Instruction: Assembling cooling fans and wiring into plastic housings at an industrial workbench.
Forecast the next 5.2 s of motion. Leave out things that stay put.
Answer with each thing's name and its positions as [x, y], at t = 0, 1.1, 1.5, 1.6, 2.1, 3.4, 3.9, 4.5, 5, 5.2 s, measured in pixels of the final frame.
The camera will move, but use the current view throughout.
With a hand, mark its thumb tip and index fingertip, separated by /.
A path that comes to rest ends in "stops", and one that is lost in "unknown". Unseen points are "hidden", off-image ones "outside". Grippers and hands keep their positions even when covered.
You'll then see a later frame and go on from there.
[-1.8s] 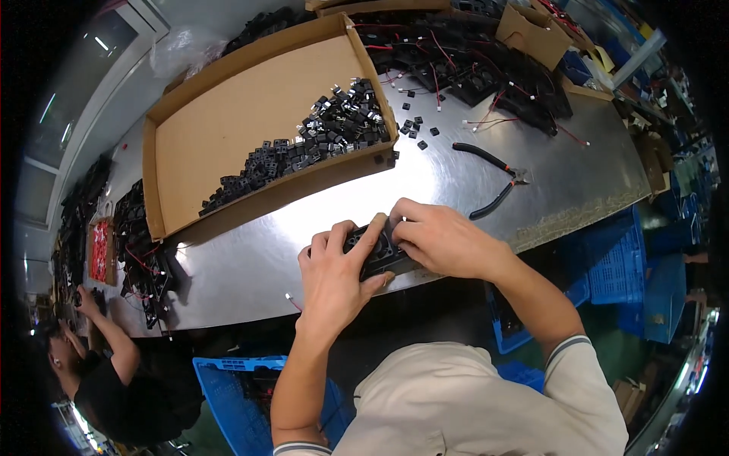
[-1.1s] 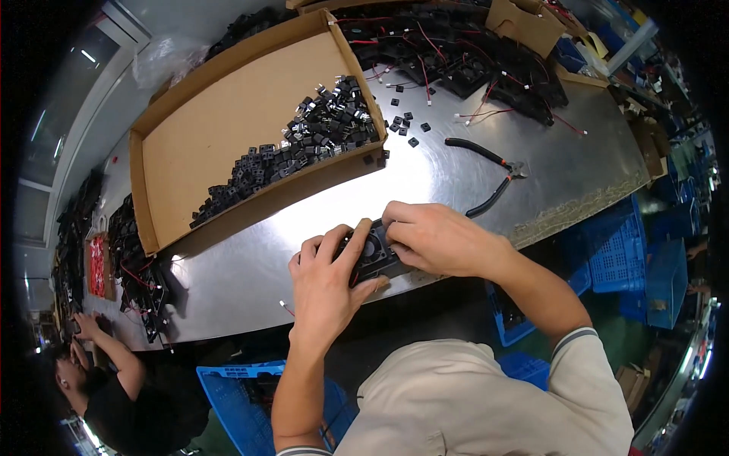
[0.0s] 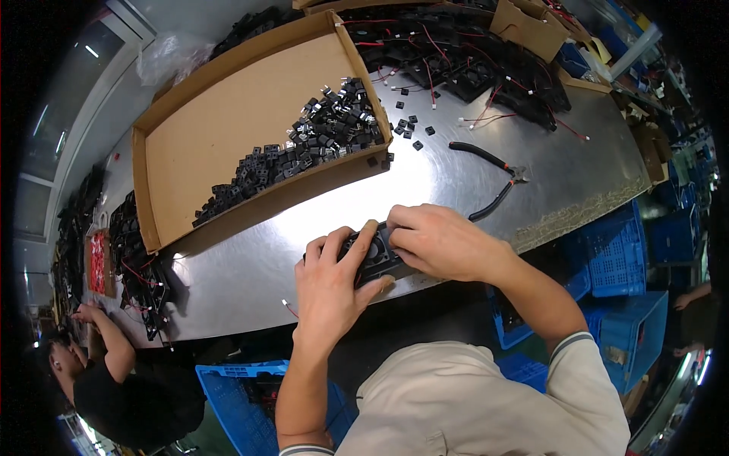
black plastic fan housing with red wires: [369, 254] [368, 255] [371, 253] [368, 256] [368, 255] [385, 227] [380, 238] [377, 256] stops
left hand: [378, 282]/[370, 226] [379, 282]/[370, 227] [383, 280]/[371, 225] [382, 282]/[368, 227] [378, 282]/[363, 227] [388, 255]/[380, 199] [387, 266]/[382, 210] [384, 285]/[378, 228] [377, 285]/[373, 228] [386, 284]/[378, 228]
right hand: [404, 251]/[403, 242] [403, 253]/[401, 243] [402, 251]/[401, 242] [401, 252]/[399, 243] [403, 250]/[399, 240] [238, 421]/[242, 404] [235, 446]/[223, 443] [408, 253]/[407, 245] [410, 208]/[407, 201] [419, 145]/[421, 136]

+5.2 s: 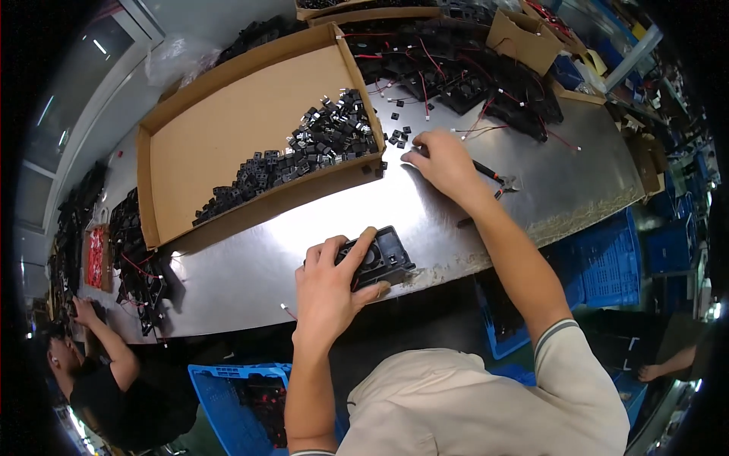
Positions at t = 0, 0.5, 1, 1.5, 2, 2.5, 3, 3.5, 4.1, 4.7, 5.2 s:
black plastic fan housing with red wires: [371, 259] [374, 258] [368, 259] [370, 260] [372, 257] [374, 255] [371, 256] [373, 256] [372, 255] [377, 240] [374, 246]
black-handled cutting pliers: [493, 185] [493, 185] [493, 185] [493, 185] [483, 200] [428, 240] [425, 257] [427, 242] [423, 244] [404, 270] [434, 206]
left hand: [377, 287]/[370, 233] [376, 284]/[369, 231] [379, 284]/[371, 231] [375, 287]/[369, 233] [375, 283]/[368, 230] [379, 283]/[373, 230] [378, 284]/[372, 233] [381, 284]/[369, 229] [379, 283]/[369, 229] [368, 267]/[405, 225] [377, 279]/[380, 220]
right hand: [412, 154]/[414, 146] [414, 197]/[412, 191] [407, 265]/[400, 257] [459, 243]/[458, 173] [518, 184]/[457, 167] [491, 213]/[405, 229] [475, 260]/[389, 249] [488, 241]/[401, 211] [487, 246]/[399, 222] [416, 279]/[385, 295] [499, 174]/[391, 205]

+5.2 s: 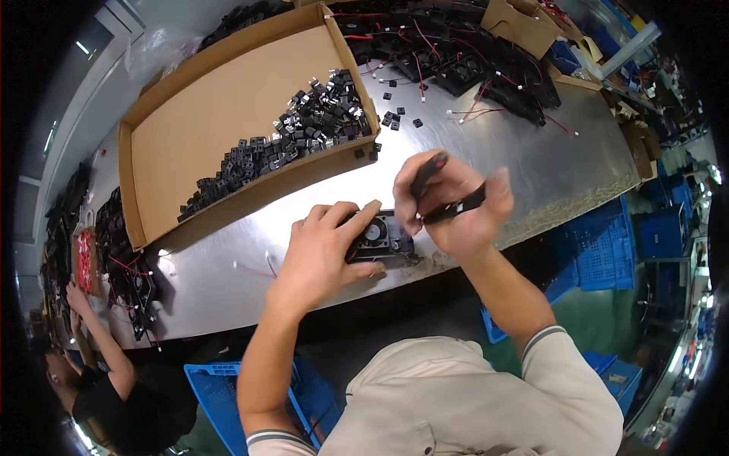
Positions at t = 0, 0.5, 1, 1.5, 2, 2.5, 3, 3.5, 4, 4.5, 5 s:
black plastic fan housing with red wires: [370, 236] [372, 255] [375, 254] [370, 239] [368, 230] [377, 251] [371, 249] [372, 247] [368, 248] [366, 247] [360, 247]
black-handled cutting pliers: [440, 197] [419, 232] [408, 235] [430, 233] [437, 198] [417, 215] [454, 247] [456, 246] [449, 247] [436, 251] [406, 222]
left hand: [374, 270]/[376, 208] [383, 281]/[365, 221] [383, 280]/[365, 222] [374, 270]/[380, 209] [374, 266]/[376, 203] [383, 276]/[371, 220] [383, 270]/[366, 216] stops
right hand: [512, 165]/[391, 194] [495, 228]/[384, 203] [449, 234]/[380, 211] [489, 210]/[404, 256] [519, 170]/[394, 192] [492, 186]/[377, 179] [528, 267]/[420, 228] [556, 273]/[435, 218] [546, 276]/[430, 214] [528, 291]/[410, 223] [467, 200]/[385, 195]

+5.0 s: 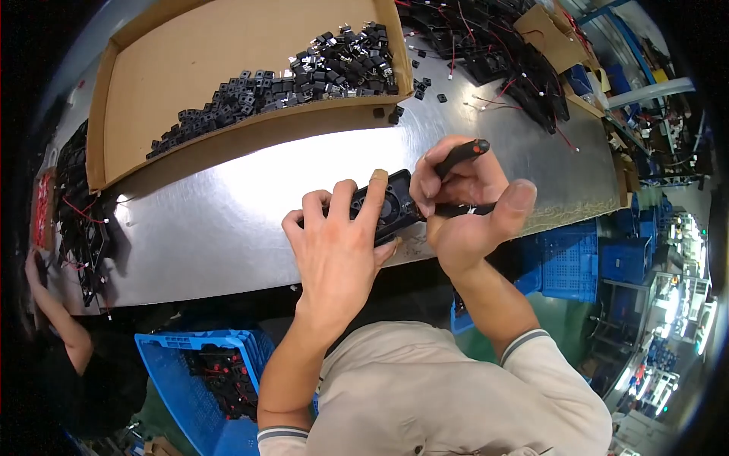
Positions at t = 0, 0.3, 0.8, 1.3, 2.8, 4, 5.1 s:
black plastic fan housing with red wires: [378, 211] [378, 210] [364, 215] [121, 231] [93, 239] stops
black plastic fan housing with red wires: hidden hidden hidden hidden outside hidden [333, 217]
black-handled cutting pliers: [456, 189] [475, 173] [511, 178] [498, 171] [502, 171] [527, 178] [527, 178]
left hand: [381, 243]/[381, 177] [379, 242]/[385, 176] [370, 248]/[368, 182] [135, 264]/[112, 198] [441, 10]/[437, 2] unknown
right hand: [551, 180]/[425, 157] [520, 143]/[413, 138] [488, 186]/[498, 141] [490, 190]/[500, 155] [490, 179]/[495, 153] [374, 285]/[342, 297] [402, 207]/[392, 165]

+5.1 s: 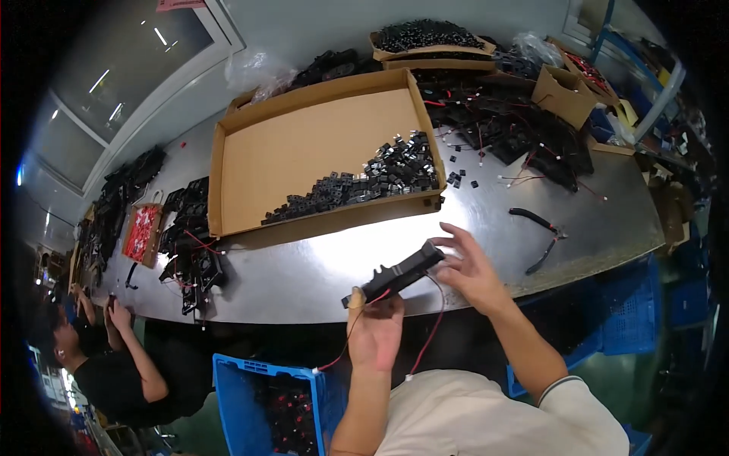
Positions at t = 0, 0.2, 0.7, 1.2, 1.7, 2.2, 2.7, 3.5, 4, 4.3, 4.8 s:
black plastic fan housing with red wires: [394, 275] [414, 261] [425, 253] [431, 276] [423, 284] [430, 372] [387, 323] [391, 296] [406, 274] stops
small black socket with metal pins: hidden hidden hidden hidden hidden hidden [401, 177] [403, 281] [427, 276] [427, 275] hidden
left hand: [353, 290]/[364, 282] [403, 296]/[392, 267] [420, 306]/[401, 272] [399, 293]/[385, 278] [344, 300]/[320, 268] [431, 388]/[452, 342] [405, 346]/[380, 276] [388, 299]/[381, 263] [419, 294]/[415, 268] [418, 289]/[406, 248] [418, 298]/[414, 252]
right hand: [440, 268]/[435, 240] [442, 245]/[433, 238] [461, 235]/[444, 235] [437, 258]/[424, 235] [433, 287]/[413, 260] [379, 183]/[377, 168] [401, 184]/[398, 169] [414, 291]/[406, 275] [446, 269]/[433, 251] [437, 272]/[433, 267] [439, 277]/[439, 270]

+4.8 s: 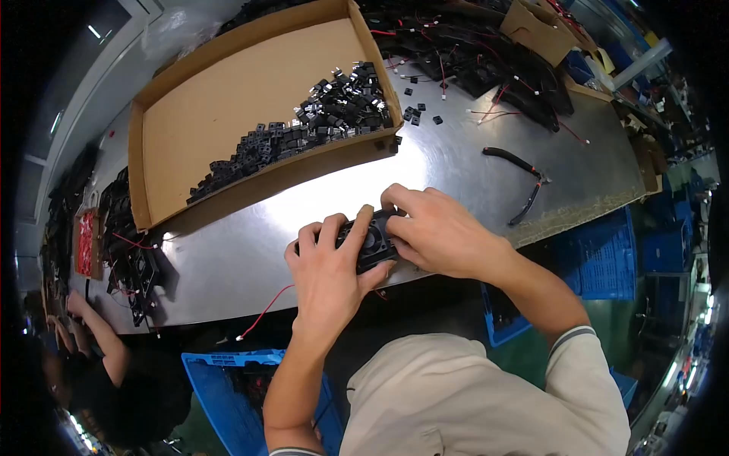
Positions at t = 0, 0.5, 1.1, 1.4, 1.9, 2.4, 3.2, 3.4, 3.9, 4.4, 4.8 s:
black-handled cutting pliers: [525, 182] [525, 182] [525, 182] [525, 182] [525, 182] [525, 182] [479, 181] [456, 200] [457, 241] [446, 230] [441, 236]
right hand: [402, 239]/[401, 231] [398, 250]/[397, 238] [439, 125]/[434, 109] [441, 128]/[441, 120] [400, 248]/[396, 234] [424, 266]/[413, 226] [530, 160]/[438, 133] [547, 159]/[424, 157] [523, 227]/[409, 231] [531, 218]/[392, 208] [506, 216]/[392, 212]

